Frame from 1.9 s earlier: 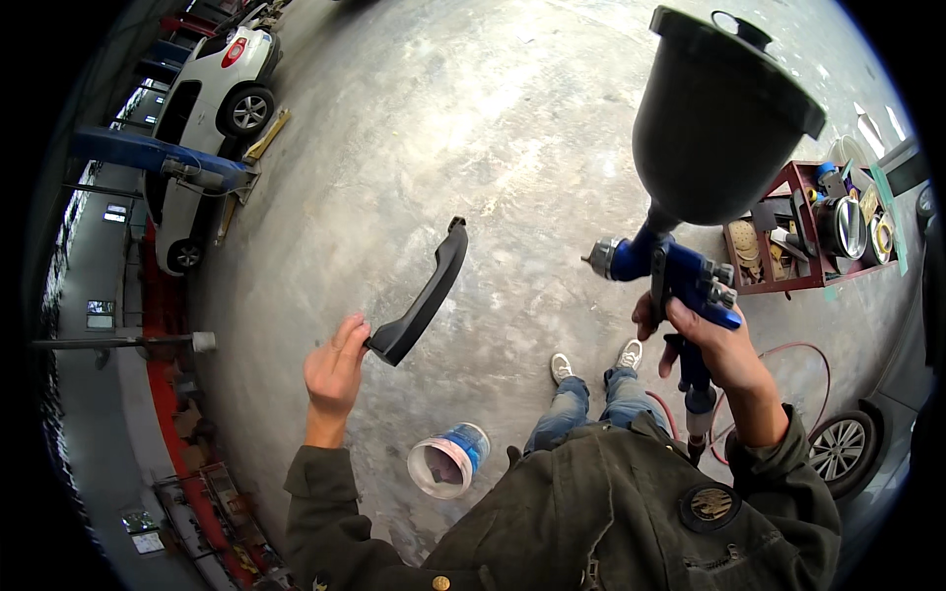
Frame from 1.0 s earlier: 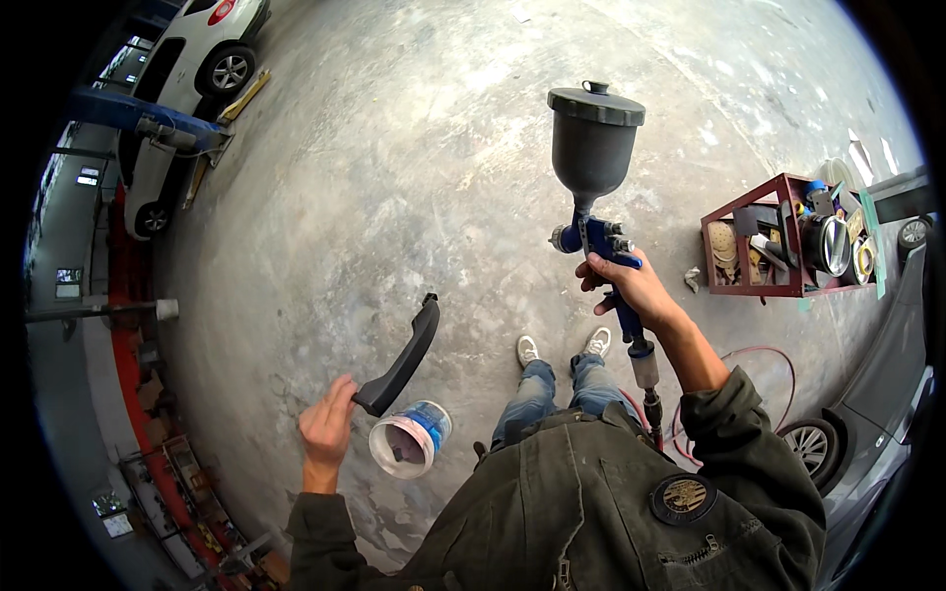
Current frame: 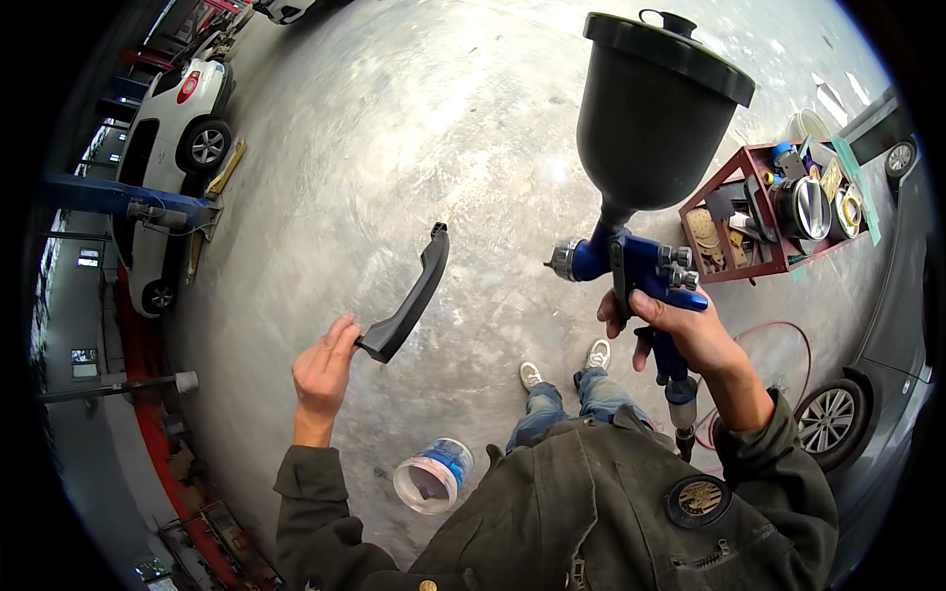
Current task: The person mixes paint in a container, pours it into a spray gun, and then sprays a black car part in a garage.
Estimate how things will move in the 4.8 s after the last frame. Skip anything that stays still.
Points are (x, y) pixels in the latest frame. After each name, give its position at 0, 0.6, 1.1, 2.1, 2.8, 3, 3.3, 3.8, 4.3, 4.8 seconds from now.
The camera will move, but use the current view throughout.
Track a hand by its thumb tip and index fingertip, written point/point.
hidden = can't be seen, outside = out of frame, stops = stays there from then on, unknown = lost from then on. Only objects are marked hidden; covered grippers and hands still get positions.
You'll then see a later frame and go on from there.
blue spray gun with black cup: (628, 236) (622, 249) (616, 315) (562, 316) (524, 345) (501, 355) (523, 280) (510, 234) (496, 257) (471, 259)
black car door handle: (418, 298) (410, 317) (385, 333) (391, 331) (401, 336) (405, 335) (407, 341) (409, 342) (417, 360) (403, 347)
left hand: (354, 341)/(353, 328) (344, 359)/(345, 349) (325, 381)/(322, 364) (343, 378)/(344, 363) (349, 381)/(358, 364) (352, 383)/(362, 366) (357, 386)/(365, 370) (361, 391)/(368, 375) (402, 378)/(398, 374) (393, 365)/(389, 360)
right hand: (631, 296)/(609, 285) (632, 304)/(608, 306) (634, 376)/(595, 354) (575, 386)/(551, 359) (544, 411)/(527, 394) (529, 411)/(522, 411) (538, 337)/(534, 331) (525, 273)/(531, 283) (519, 292)/(528, 305) (511, 306)/(519, 321)

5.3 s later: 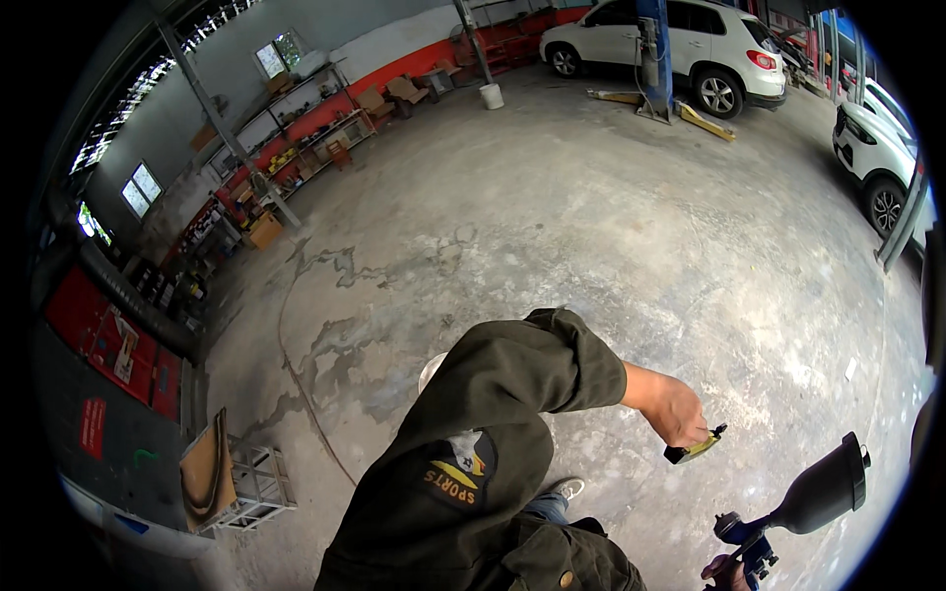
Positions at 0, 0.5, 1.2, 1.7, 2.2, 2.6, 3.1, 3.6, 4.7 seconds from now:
blue spray gun with black cup: (769, 523) (761, 527) (753, 543) (753, 522) (763, 514) (732, 510) (768, 511) (745, 514) (752, 513)
black car door handle: (701, 445) (696, 445) (709, 447) (702, 457) (695, 461) (691, 461) (695, 456) (687, 426) (685, 430)
left hand: (682, 435)/(684, 429) (678, 434)/(681, 430) (670, 415)/(685, 423) (666, 426)/(680, 430) (659, 431)/(674, 435) (661, 433)/(671, 434) (660, 419)/(678, 425) (661, 424)/(673, 418) (657, 411)/(669, 405)
right hand: (738, 558)/(714, 558) (733, 561)/(708, 561) (728, 572)/(717, 558) (730, 556)/(712, 552) (744, 542)/(725, 543) (720, 545)/(697, 549) (746, 526)/(735, 527) (722, 543)/(710, 538) (735, 539)/(720, 528)

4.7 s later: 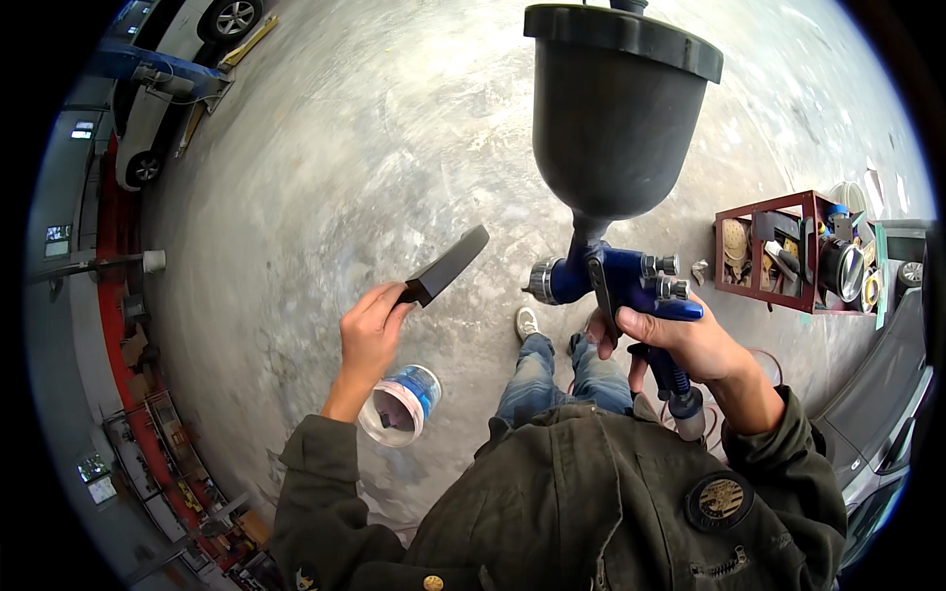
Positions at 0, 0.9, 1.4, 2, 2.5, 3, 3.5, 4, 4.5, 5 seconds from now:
blue spray gun with black cup: (599, 251) (592, 260) (600, 230) (647, 199) (613, 248) (670, 263) (668, 274) (656, 297) (667, 295) (763, 314)
black car door handle: (448, 266) (461, 261) (466, 241) (470, 240) (468, 231) (454, 270) (442, 282) (446, 289) (442, 291) (450, 303)
left hand: (407, 303)/(403, 286) (408, 308)/(401, 290) (433, 302)/(437, 292) (432, 307)/(437, 299) (425, 304)/(434, 298) (396, 326)/(395, 305) (368, 338)/(371, 316) (371, 341)/(374, 326) (361, 343)/(364, 333) (355, 354)/(361, 333)
right hand: (618, 312)/(591, 308) (615, 322)/(586, 316) (608, 284)/(589, 288) (644, 234)/(634, 249) (626, 305)/(598, 288) (678, 327)/(645, 302) (678, 343)/(643, 318) (667, 365)/(630, 337) (671, 363)/(642, 333) (769, 392)/(724, 348)

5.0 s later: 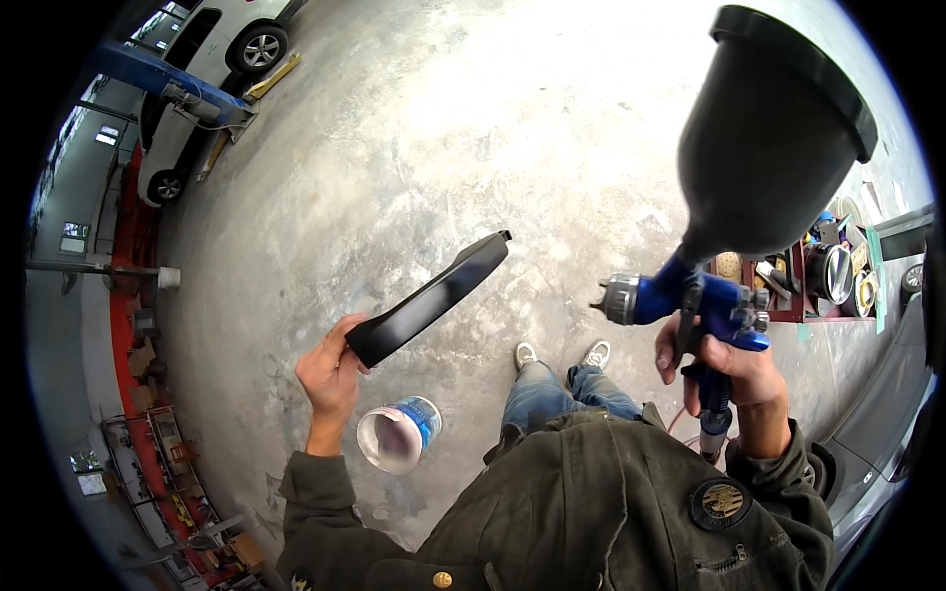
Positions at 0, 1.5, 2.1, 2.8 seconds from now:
blue spray gun with black cup: (695, 276) (759, 272) (753, 279) (710, 267)
black car door handle: (433, 298) (470, 206) (510, 183) (536, 199)
left hand: (350, 337)/(357, 318) (388, 256)/(390, 229) (456, 226)/(455, 205) (498, 242)/(500, 237)
right hand: (710, 344)/(667, 317) (757, 348)/(727, 321) (745, 346)/(717, 318) (700, 325)/(679, 315)

